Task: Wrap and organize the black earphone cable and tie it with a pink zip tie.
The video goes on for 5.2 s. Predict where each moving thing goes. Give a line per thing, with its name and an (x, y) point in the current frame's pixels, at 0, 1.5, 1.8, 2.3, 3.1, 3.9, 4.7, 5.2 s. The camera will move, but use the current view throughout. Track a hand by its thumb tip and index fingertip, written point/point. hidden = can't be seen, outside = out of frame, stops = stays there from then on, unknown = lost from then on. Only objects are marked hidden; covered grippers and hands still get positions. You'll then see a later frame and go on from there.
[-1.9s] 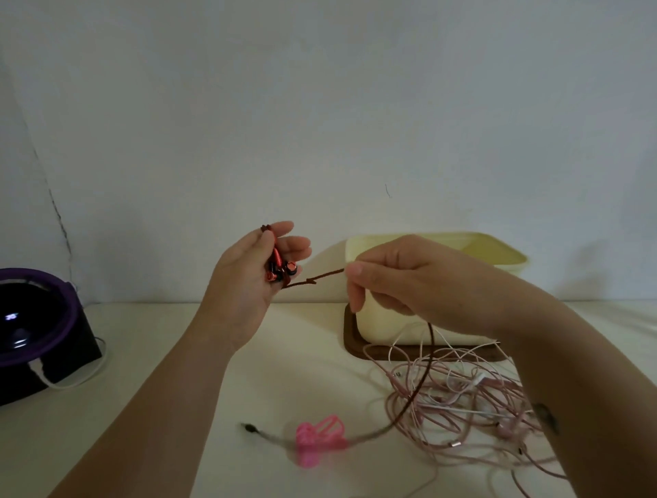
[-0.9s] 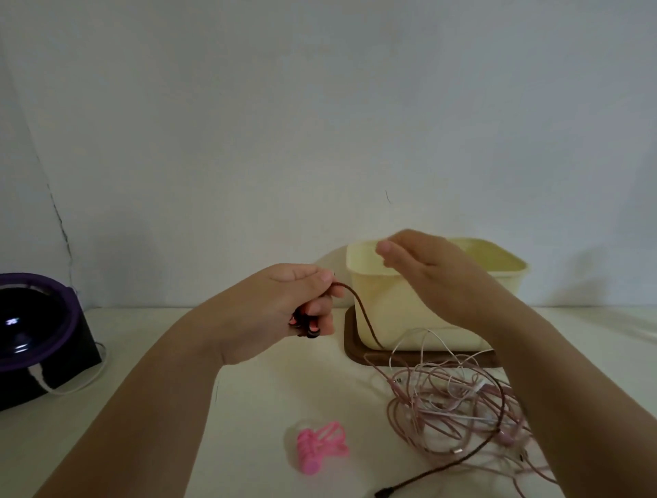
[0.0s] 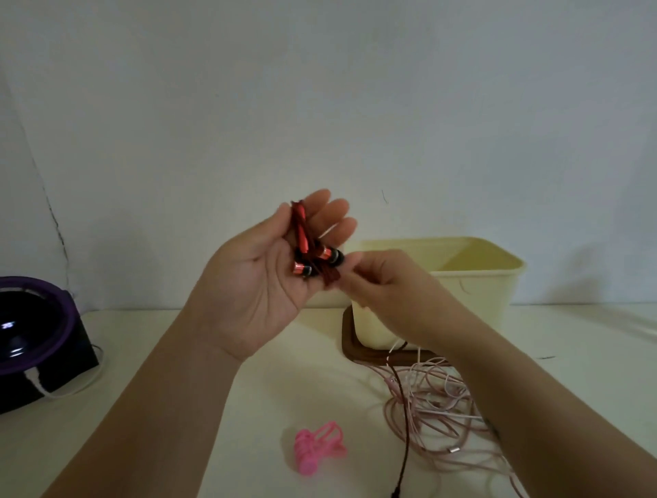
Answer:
red and black earphones: (310, 249) (324, 303) (321, 289) (333, 303) (341, 279) (338, 281) (346, 281) (347, 286)
left hand: (300, 211)/(343, 201) (350, 254)/(366, 290) (324, 237)/(335, 273) (340, 255)/(334, 301) (335, 248)/(347, 267) (340, 246)/(368, 269) (346, 257)/(359, 274) (356, 300)/(362, 307)
right hand: (325, 270)/(321, 298) (350, 247)/(356, 272) (340, 261)/(332, 273) (346, 309)/(349, 306) (336, 280)/(341, 291) (336, 268)/(349, 275) (339, 284)/(352, 293) (333, 305)/(349, 295)

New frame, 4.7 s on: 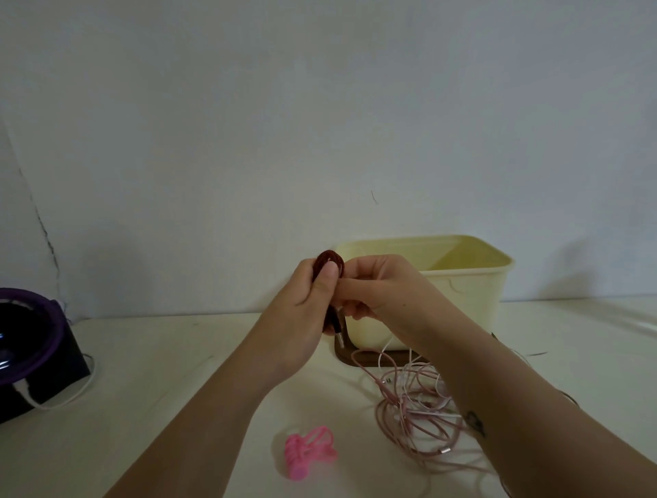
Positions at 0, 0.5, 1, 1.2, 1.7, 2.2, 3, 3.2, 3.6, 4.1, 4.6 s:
red and black earphones: (331, 284) (333, 289) (323, 307) (322, 300) (265, 357) (275, 389) (297, 414) (303, 424) (300, 421) (303, 420) (276, 338)
pink cable tie: hidden hidden hidden hidden hidden hidden hidden hidden hidden (312, 457) (345, 372)
left hand: (329, 260)/(344, 276) (342, 303)/(348, 310) (346, 316)/(369, 296) (336, 301)/(332, 321) (264, 369)/(268, 399) (279, 405)/(291, 426) (294, 434)/(299, 443) (295, 446)/(291, 452) (295, 439)/(291, 462) (298, 439)/(290, 450) (278, 353)/(299, 376)
right hand: (324, 288)/(336, 296) (318, 308)/(335, 298) (325, 310)/(323, 301) (328, 297)/(327, 293) (289, 376)/(293, 360) (277, 466)/(308, 454) (296, 464)/(307, 457) (298, 470)/(311, 463) (297, 460)/(295, 457) (303, 468)/(320, 463) (341, 365)/(340, 361)

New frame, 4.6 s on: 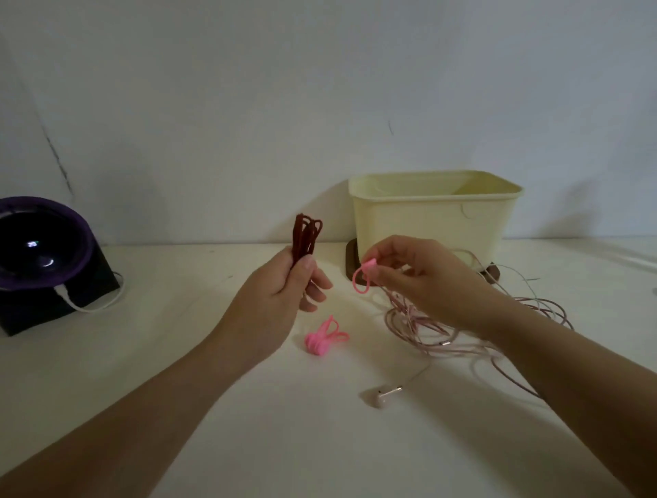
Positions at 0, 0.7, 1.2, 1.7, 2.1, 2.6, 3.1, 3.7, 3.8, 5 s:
red and black earphones: (304, 242) (341, 134) (386, 213) (381, 224) (375, 185) (405, 221) (378, 225) (361, 176) (363, 176) (384, 180)
pink cable tie: (364, 274) (374, 148) (409, 224) (404, 222) (384, 200) (403, 214) (386, 197) (377, 167) (375, 172) (394, 181)
left hand: (305, 255)/(324, 275) (352, 135)/(379, 148) (393, 213)/(396, 235) (404, 212)/(405, 232) (379, 185)/(385, 209) (410, 202)/(399, 253) (382, 207)/(393, 228) (362, 169)/(378, 173) (367, 173)/(377, 181) (393, 168)/(403, 174)
right hand: (361, 267)/(360, 266) (378, 141)/(373, 144) (372, 187)/(378, 195) (365, 192)/(374, 205) (381, 191)/(368, 198) (404, 240)/(393, 227) (381, 194)/(369, 192) (382, 172)/(381, 166) (383, 176)/(381, 171) (386, 184)/(389, 181)

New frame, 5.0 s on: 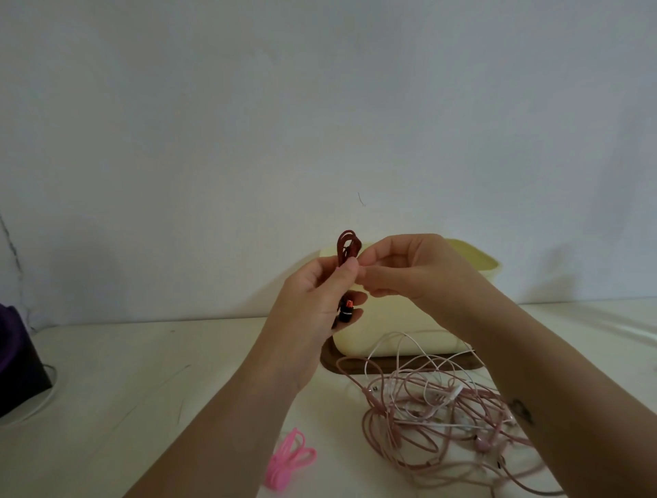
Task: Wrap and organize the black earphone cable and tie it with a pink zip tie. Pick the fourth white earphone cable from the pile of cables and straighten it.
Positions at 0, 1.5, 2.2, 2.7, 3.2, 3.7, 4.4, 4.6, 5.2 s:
red and black earphones: (347, 269) (346, 275) (355, 281) hidden hidden hidden hidden hidden hidden
pink cable tie: (358, 271) (347, 286) (347, 301) hidden hidden hidden hidden hidden hidden
white earphones: (431, 391) (431, 391) (431, 391) (431, 391) (435, 414) (472, 362) (480, 104) (482, 38) (444, 86)
tangled pink earphone cables: (447, 426) (447, 426) (447, 426) (447, 426) (447, 426) (499, 454) (523, 350) (523, 299) (563, 312)
left hand: (356, 257)/(368, 263) (346, 275)/(364, 278) (354, 272)/(365, 286) (363, 320)/(366, 280) (415, 414)/(418, 399) (379, 380)/(396, 381) (449, 153)/(470, 182) (443, 71)/(473, 101) (414, 110)/(433, 152)
right hand: (349, 274)/(352, 271) (343, 290)/(349, 290) (371, 269)/(362, 263) (405, 257)/(399, 248) (430, 397)/(415, 398) (499, 293)/(480, 305) (492, 31)/(490, 24) (502, 70)/outside (542, 184)/(519, 190)

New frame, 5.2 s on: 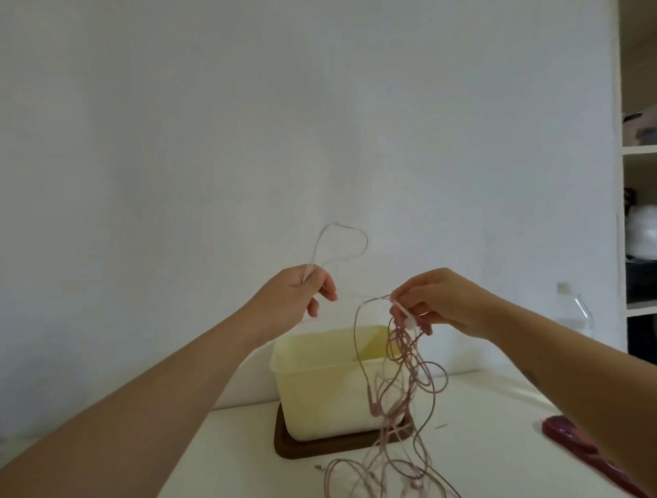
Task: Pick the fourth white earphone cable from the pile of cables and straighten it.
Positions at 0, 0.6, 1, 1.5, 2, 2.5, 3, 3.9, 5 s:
white earphones: (328, 263) (295, 257) (276, 233) (290, 234) (264, 259) (301, 270) (258, 296) (156, 375) (146, 325)
tangled pink earphone cables: (402, 395) (460, 419) (442, 443) (416, 466) stops
left hand: (319, 268)/(332, 292) (251, 247)/(255, 257) (237, 226)/(248, 235) (262, 222)/(273, 234) (200, 227)/(218, 230) (249, 246)/(259, 254) (207, 242)/(225, 252) (185, 322)/(196, 345) (127, 305)/(111, 330)
right hand: (404, 304)/(393, 307) (451, 357)/(446, 364) (430, 402)/(446, 374) (355, 379)/(342, 361) (402, 308)/(408, 342) (362, 189)/(349, 217) (320, 255)/(323, 283) (200, 384)/(208, 342) (300, 333)/(291, 346)

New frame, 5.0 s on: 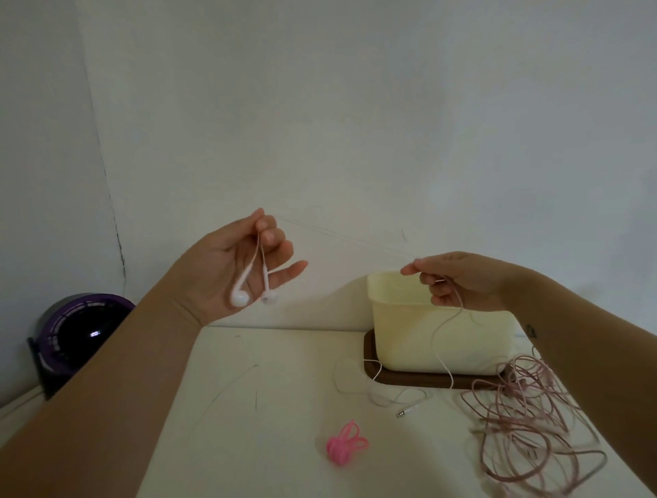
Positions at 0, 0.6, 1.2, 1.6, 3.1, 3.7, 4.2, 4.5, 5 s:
white earphones: (282, 231) (333, 258) (363, 311) (347, 291) (348, 318) (375, 315) (390, 328) (382, 313) (354, 311)
left hand: (267, 208)/(260, 228) (339, 236)/(345, 254) (373, 272)/(401, 294) (335, 246)/(364, 243) (342, 291)/(355, 285) (362, 290)/(390, 292) (389, 299)/(420, 315) (381, 275)/(413, 289) (347, 277)/(375, 288)
right hand: (414, 265)/(400, 277) (368, 256)/(341, 261) (377, 245)/(366, 266) (365, 277)/(366, 295) (361, 354)/(364, 371) (390, 277)/(386, 296) (390, 272)/(391, 286) (377, 296)/(372, 312) (365, 317)/(369, 342)

